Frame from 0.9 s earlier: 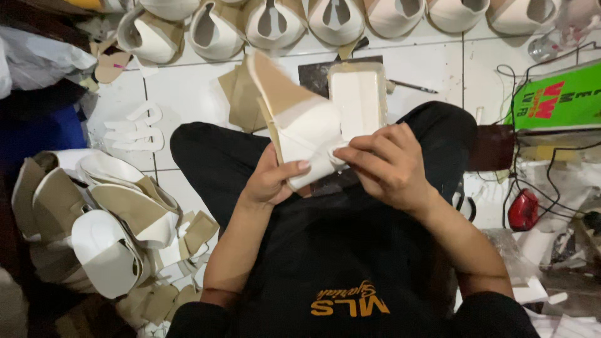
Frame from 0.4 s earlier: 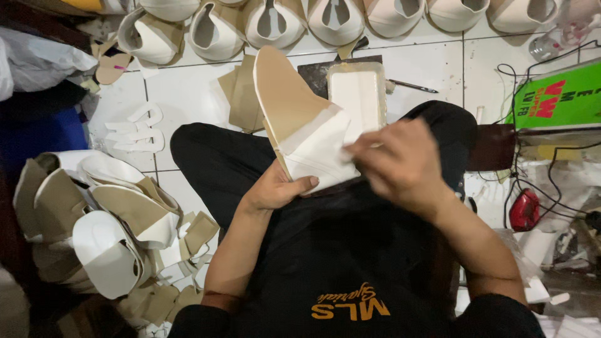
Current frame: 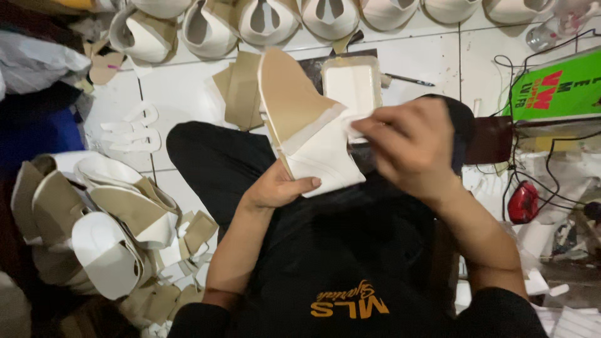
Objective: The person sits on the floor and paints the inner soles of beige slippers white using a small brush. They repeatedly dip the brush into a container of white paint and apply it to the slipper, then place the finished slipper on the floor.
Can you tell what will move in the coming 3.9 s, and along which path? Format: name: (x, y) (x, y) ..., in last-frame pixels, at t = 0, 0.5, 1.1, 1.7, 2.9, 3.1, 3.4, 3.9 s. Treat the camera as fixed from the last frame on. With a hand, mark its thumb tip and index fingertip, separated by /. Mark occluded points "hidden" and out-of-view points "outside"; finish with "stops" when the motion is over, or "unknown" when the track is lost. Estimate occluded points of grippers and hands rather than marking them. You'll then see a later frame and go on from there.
beige and white slipper upper: (305, 127) (289, 125) (299, 141) (308, 146) (311, 148) (308, 145) (302, 136) (295, 133)
small white applicator pad: (354, 126) (341, 141) (364, 145) (354, 148) (380, 135) (381, 128) (363, 143) (345, 142)
left hand: (323, 188)/(325, 146) (327, 172)/(325, 137) (319, 157)/(310, 126) (306, 153)/(305, 124) (318, 164)/(314, 130) (318, 166)/(314, 134) (333, 171)/(326, 138) (349, 179)/(347, 147)
right hand: (359, 148)/(357, 140) (341, 146)/(340, 140) (358, 150)/(364, 144) (365, 149)/(368, 151) (381, 150)/(374, 145) (384, 147)/(379, 143) (365, 150)/(361, 153) (346, 155)/(344, 161)

